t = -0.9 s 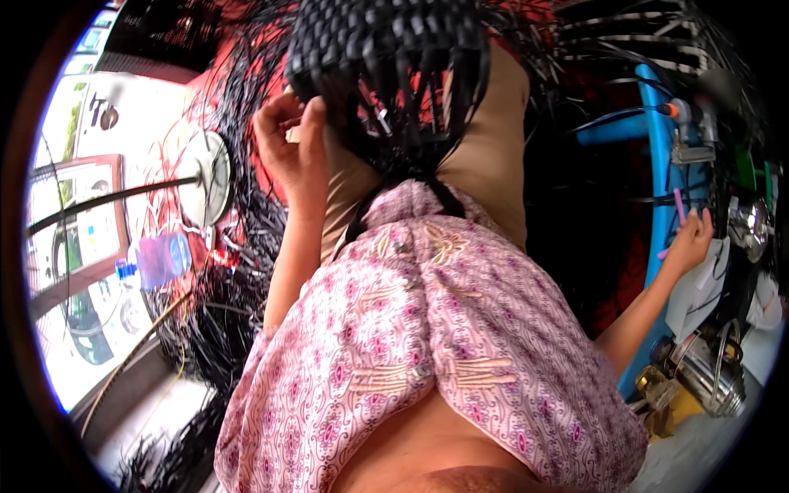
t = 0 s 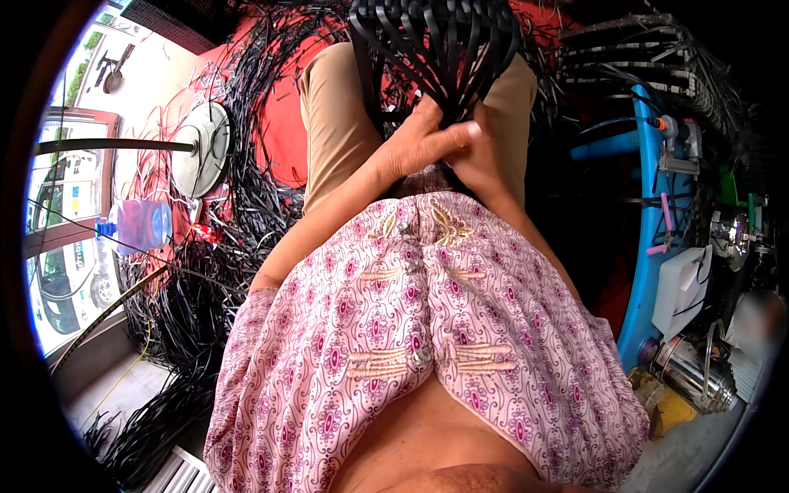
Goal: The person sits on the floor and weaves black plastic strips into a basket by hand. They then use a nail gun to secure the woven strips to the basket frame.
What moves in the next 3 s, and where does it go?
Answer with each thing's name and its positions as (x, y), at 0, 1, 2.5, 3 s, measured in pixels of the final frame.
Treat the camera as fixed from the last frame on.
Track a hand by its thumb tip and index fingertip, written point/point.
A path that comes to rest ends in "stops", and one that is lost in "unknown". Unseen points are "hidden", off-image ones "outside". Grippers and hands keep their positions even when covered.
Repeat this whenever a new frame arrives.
black woven plastic basket: (432, 52) (432, 5) (419, 26) (419, 26)
purple-handled cutters: (668, 229) hidden (661, 241) (622, 171)
left hand: (475, 129)/(470, 83) outside unknown

